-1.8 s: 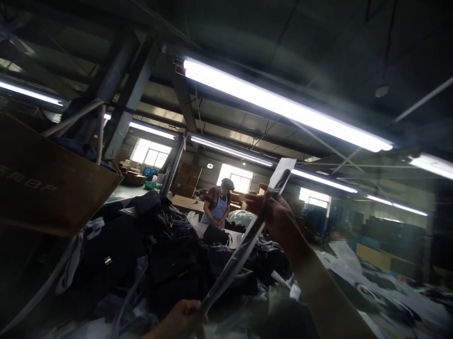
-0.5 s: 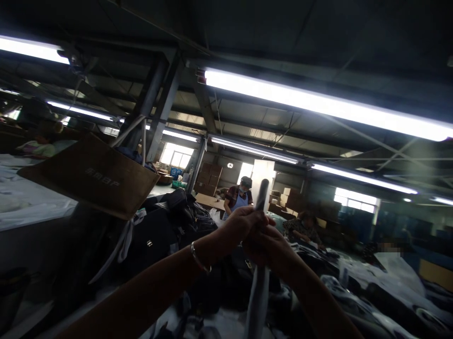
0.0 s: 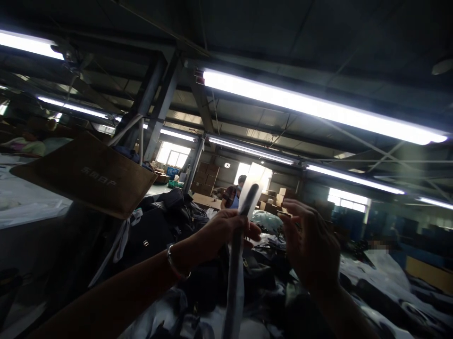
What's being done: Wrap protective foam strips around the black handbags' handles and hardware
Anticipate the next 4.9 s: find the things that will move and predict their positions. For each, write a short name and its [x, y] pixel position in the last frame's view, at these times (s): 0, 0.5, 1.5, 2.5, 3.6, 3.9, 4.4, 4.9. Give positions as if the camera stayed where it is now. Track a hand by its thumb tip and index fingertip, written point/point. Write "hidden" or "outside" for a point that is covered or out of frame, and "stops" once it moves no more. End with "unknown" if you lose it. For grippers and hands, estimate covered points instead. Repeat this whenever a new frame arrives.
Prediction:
black strap in white foam sleeve: [237, 254] [236, 262] [241, 265] [245, 247] [256, 255] [253, 260] [251, 269] [270, 291]
left hand: [252, 220]/[259, 232] [257, 237]/[265, 257] [256, 252]/[261, 253] [248, 244]/[255, 259] [251, 255]/[260, 282] [251, 258]/[248, 288] [248, 272]/[247, 290] [274, 295]/[283, 292]
right hand: [278, 220]/[277, 209] [276, 208]/[265, 202] [264, 241]/[257, 237] [251, 252]/[255, 249] [270, 268]/[255, 258] [262, 285]/[249, 276] [272, 273]/[262, 263] [279, 296]/[274, 286]

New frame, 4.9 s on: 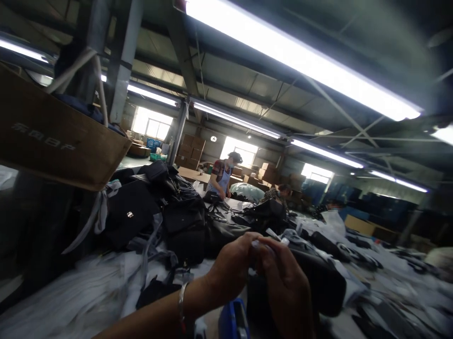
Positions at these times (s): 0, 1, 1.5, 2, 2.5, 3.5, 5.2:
black strap in white foam sleeve: [256, 247] [248, 283] [231, 304] [220, 338] [225, 335] [229, 321] [229, 305]
left hand: [259, 250]/[267, 247] [240, 285]/[245, 289] [226, 306]/[232, 321] outside outside [226, 325]/[229, 335] [214, 317]/[223, 310]
right hand: [264, 251]/[259, 243] [246, 290]/[250, 279] [235, 307]/[248, 295] outside/[219, 327] [225, 338]/[225, 320] unknown

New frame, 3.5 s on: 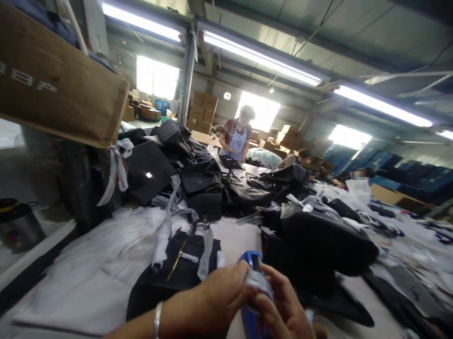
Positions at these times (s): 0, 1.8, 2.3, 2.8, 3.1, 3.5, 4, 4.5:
black strap in white foam sleeve: [258, 284] [254, 265] [248, 249] [244, 250] [243, 234] [239, 235] [240, 237] [210, 258]
black handbag with gold zipper: [177, 273] [177, 273] [177, 273] [177, 273] [177, 273] [177, 273] [177, 273] [186, 279]
left hand: [256, 289]/[258, 295] [239, 272]/[247, 266] [240, 244]/[242, 239] [236, 251]/[239, 248] [237, 232]/[240, 232] [237, 236]/[239, 236] [231, 242]/[234, 236] [171, 311]/[187, 280]

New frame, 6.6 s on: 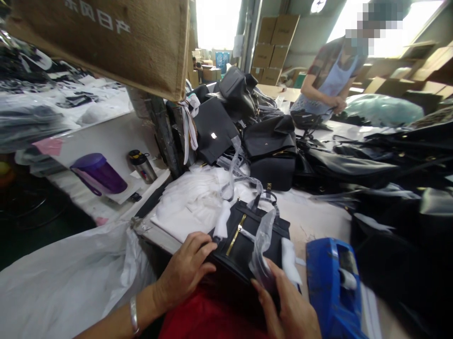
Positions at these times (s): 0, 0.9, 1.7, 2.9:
black strap in white foam sleeve: [262, 252] [261, 250] [257, 239] [252, 264]
black handbag with gold zipper: [249, 250] [248, 247] [249, 263] [242, 268]
left hand: [212, 266]/[219, 249] [215, 270]/[219, 263] [222, 253]/[226, 251] [200, 274]/[208, 266]
right hand: [261, 284]/[263, 262] [258, 280]/[262, 260] [260, 262]/[261, 245] [252, 303]/[254, 281]

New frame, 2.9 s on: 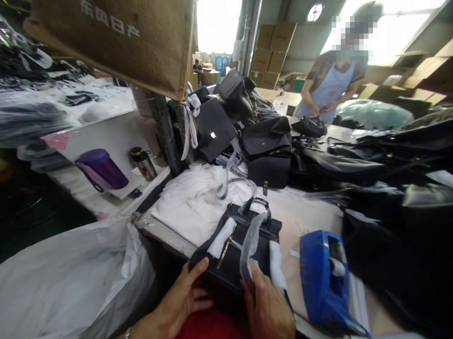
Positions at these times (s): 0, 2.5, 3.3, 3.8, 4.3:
black strap in white foam sleeve: [248, 252] [318, 224] [296, 219] [297, 223] [287, 223]
black handbag with gold zipper: [239, 252] [248, 235] stops
left hand: [199, 261]/[207, 256] [313, 222]/[308, 232] [290, 216]/[291, 223] [292, 216]/[292, 224] [287, 221]/[286, 222]

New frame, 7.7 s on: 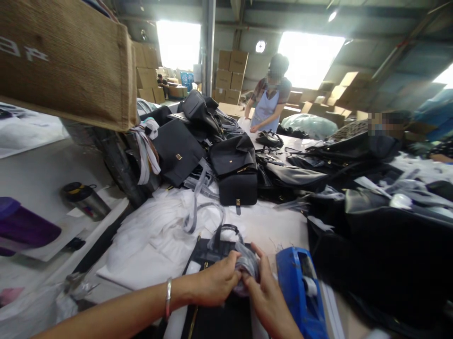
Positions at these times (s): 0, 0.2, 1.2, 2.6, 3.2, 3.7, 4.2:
black strap in white foam sleeve: [247, 264] [245, 273] [257, 256] [257, 248] [262, 242] [260, 239] [258, 261]
left hand: [245, 277]/[247, 268] [253, 284]/[249, 282] [243, 254]/[244, 260] [243, 259]/[247, 257] [258, 244]/[268, 237] [255, 238]/[258, 246] [249, 261]/[261, 250]
right hand: [247, 273]/[252, 246] [247, 277]/[255, 247] [264, 255]/[266, 233] [265, 248]/[271, 234] [267, 241]/[271, 228] [260, 242]/[268, 229] [264, 262]/[260, 247]

